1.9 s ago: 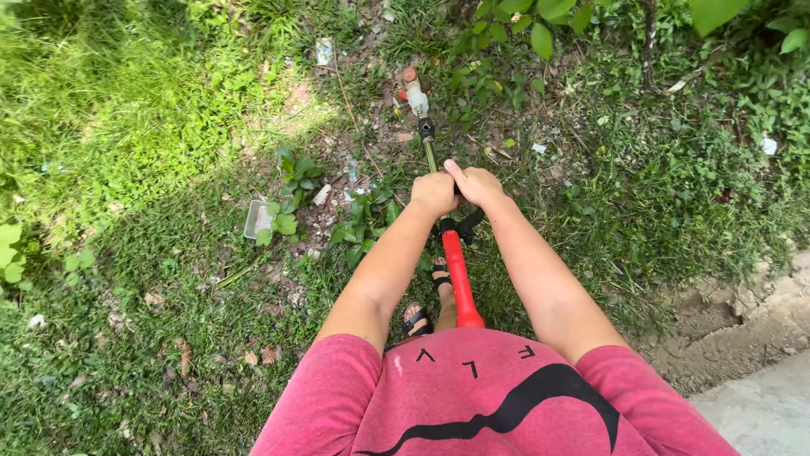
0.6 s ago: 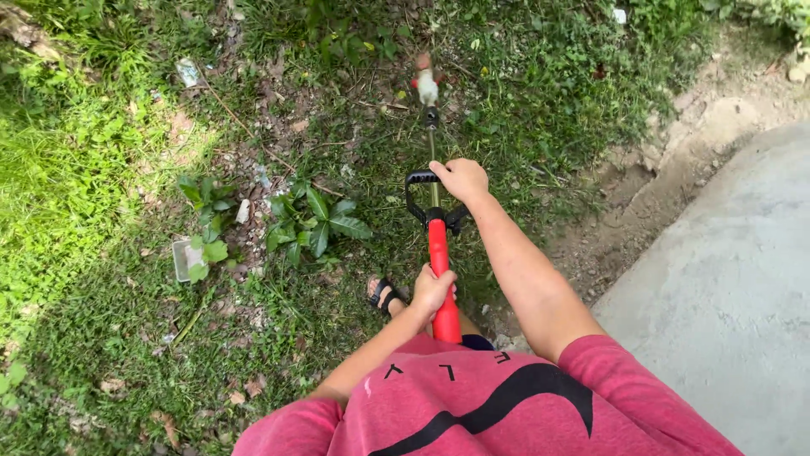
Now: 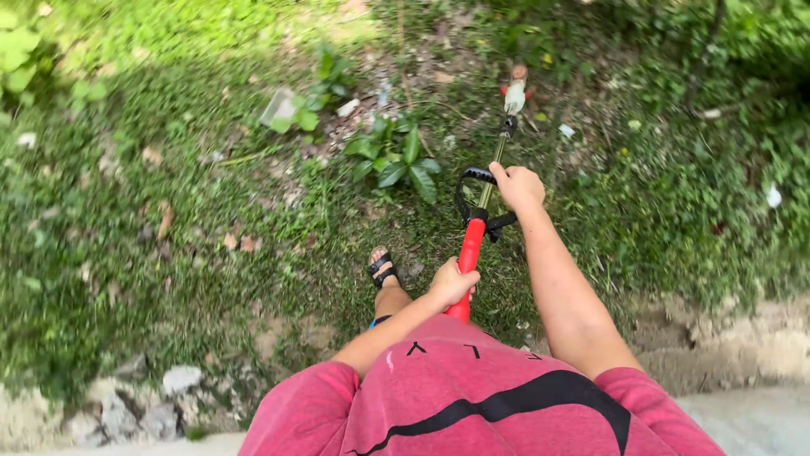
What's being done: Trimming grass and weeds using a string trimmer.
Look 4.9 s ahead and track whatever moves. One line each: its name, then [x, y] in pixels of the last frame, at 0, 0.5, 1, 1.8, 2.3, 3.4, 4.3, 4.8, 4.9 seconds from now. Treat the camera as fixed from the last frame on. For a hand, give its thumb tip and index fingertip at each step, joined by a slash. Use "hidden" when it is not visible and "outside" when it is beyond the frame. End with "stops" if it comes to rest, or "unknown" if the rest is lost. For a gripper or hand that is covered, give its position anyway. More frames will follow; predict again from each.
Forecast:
red-handled string trimmer: [478, 213] [320, 163] [241, 157] [253, 90] [232, 58] [151, 82] [166, 98] [93, 122] [88, 122]
left hand: [477, 275]/[469, 271] [348, 224]/[338, 222] [262, 203]/[293, 204] [271, 139]/[295, 145] [243, 111]/[264, 121] [175, 135]/[195, 142] [185, 148]/[205, 154] [129, 165]/[150, 167] [122, 167]/[141, 161]
right hand: [493, 165]/[504, 185] [299, 119]/[334, 125] [205, 135]/[233, 121] [221, 58]/[251, 49] [199, 20]/[232, 17] [103, 45]/[146, 45] [120, 63]/[161, 61] [44, 99]/[85, 91] [40, 101]/[83, 93]

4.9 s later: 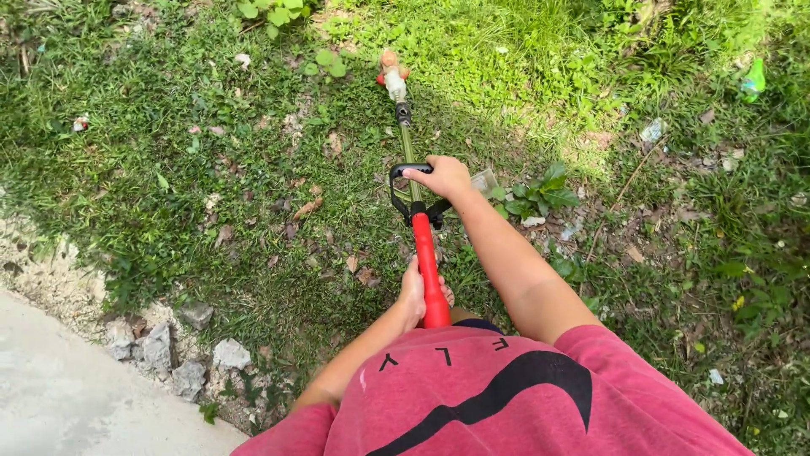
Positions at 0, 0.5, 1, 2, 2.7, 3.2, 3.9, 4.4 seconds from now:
red-handled string trimmer: [418, 206] [470, 203] [534, 212] [450, 167] [465, 169] [547, 201] [516, 199] [439, 191]
left hand: [412, 256]/[435, 266] [452, 249]/[466, 266] [496, 248]/[504, 270] [433, 215]/[452, 230] [449, 217]/[468, 232] [510, 239]/[520, 259] [484, 238]/[494, 258] [424, 237]/[441, 252]
right hand: [403, 176]/[429, 175] [470, 168]/[493, 177] [547, 175]/[566, 192] [442, 127]/[464, 129] [459, 131]/[483, 138] [562, 163]/[580, 181] [528, 160]/[548, 176] [431, 156]/[454, 161]

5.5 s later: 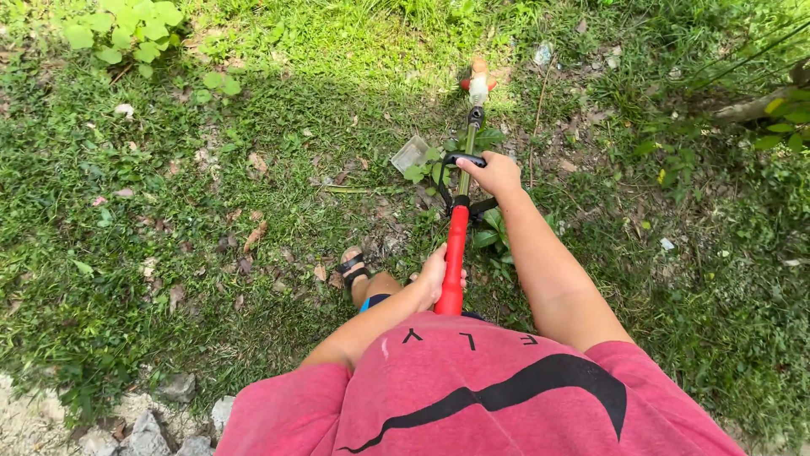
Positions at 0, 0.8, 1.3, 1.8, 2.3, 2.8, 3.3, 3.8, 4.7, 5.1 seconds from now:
red-handled string trimmer: [462, 200] [307, 171] [249, 161] [323, 132] [403, 117] [400, 93] [326, 77] [296, 71] [433, 85] [413, 68]
left hand: [443, 244]/[459, 258] [314, 220]/[334, 229] [268, 212]/[291, 220] [322, 183]/[342, 197] [385, 162]/[398, 181] [386, 140]/[400, 157] [325, 132]/[344, 142] [305, 128]/[326, 136] [411, 131]/[421, 149] [392, 116]/[405, 131]
right hand: [457, 163]/[481, 168] [280, 133]/[314, 133] [212, 128]/[250, 126] [301, 89]/[334, 96] [400, 72]/[426, 83] [394, 46]/[421, 60] [304, 33]/[336, 42] [267, 28]/[297, 35] [435, 39]/[458, 57] [412, 21]/[437, 41]

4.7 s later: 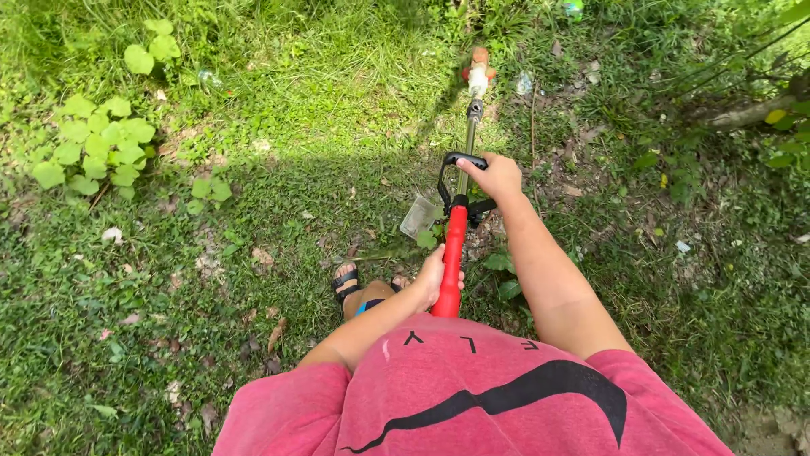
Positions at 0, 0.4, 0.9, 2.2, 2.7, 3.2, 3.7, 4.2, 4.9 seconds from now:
red-handled string trimmer: [459, 200] [435, 187] [350, 179] [420, 165] [354, 155] [302, 170] [380, 169] [441, 183] [352, 183]
left hand: [442, 245]/[457, 261] [420, 233]/[437, 247] [353, 231]/[375, 240] [404, 213]/[420, 228] [355, 208]/[374, 218] [316, 223]/[339, 229] [377, 220]/[396, 231] [422, 227]/[437, 243] [355, 234]/[377, 242]
right hand: [458, 164]/[481, 170] [430, 150]/[455, 157] [327, 145]/[358, 142] [411, 124]/[440, 131] [334, 117]/[366, 120] [271, 139]/[304, 134] [365, 132]/[394, 136] [440, 144]/[465, 153] [327, 148]/[358, 147]

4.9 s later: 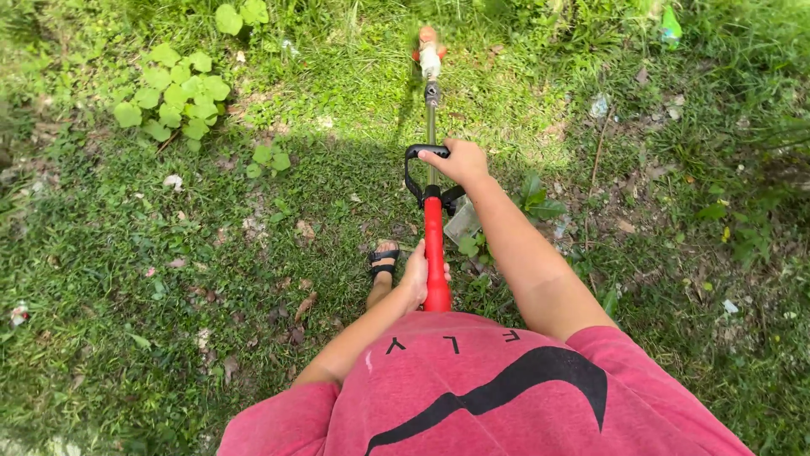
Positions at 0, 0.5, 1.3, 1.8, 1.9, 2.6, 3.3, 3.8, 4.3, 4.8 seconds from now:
red-handled string trimmer: [432, 191] [364, 206] [501, 239] [488, 250] [460, 248] [307, 268] [364, 284] [447, 304] [397, 283] [302, 284]
left hand: [421, 240]/[440, 252] [375, 254]/[398, 260] [476, 279]/[490, 296] [462, 289]/[478, 308] [439, 288]/[455, 306] [319, 313]/[342, 320] [360, 325]/[378, 341] [424, 341]/[439, 360] [387, 325]/[405, 340] [315, 328]/[339, 335]
right hand: [420, 156]/[447, 157] [337, 181]/[364, 172] [502, 206]/[523, 207] [490, 215]/[513, 222] [458, 214]/[482, 216] [273, 247]/[308, 235] [342, 260]/[375, 255] [445, 274]/[473, 277] [383, 256]/[413, 252] [269, 263]/[305, 251]

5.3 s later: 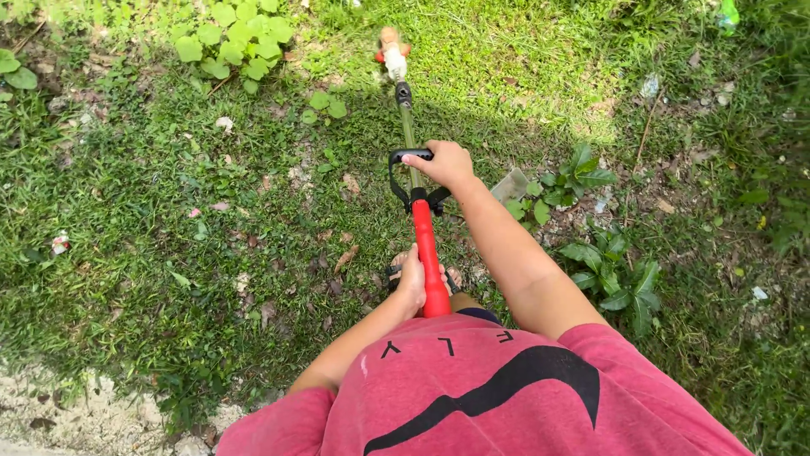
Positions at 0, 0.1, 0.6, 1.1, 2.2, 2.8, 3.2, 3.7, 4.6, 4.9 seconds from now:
red-handled string trimmer: [418, 194] [444, 193] [518, 202] [461, 182] [440, 160] [516, 144] [463, 132] [408, 139] [542, 153] [543, 159]
left hand: [413, 243]/[434, 255] [432, 241]/[450, 255] [487, 242]/[499, 260] [444, 230]/[461, 244] [430, 208]/[447, 222] [491, 189]/[505, 207] [451, 183]/[469, 197] [412, 192]/[436, 200] [508, 197]/[519, 215] [511, 201]/[521, 221]
right hand: [403, 162]/[430, 162] [434, 159]/[459, 161] [526, 161]/[544, 167] [456, 144]/[481, 149] [430, 123]/[457, 129] [522, 100]/[542, 106] [456, 89]/[479, 96] [386, 105]/[410, 104] [554, 110]/[571, 123] [555, 116]/[577, 132]

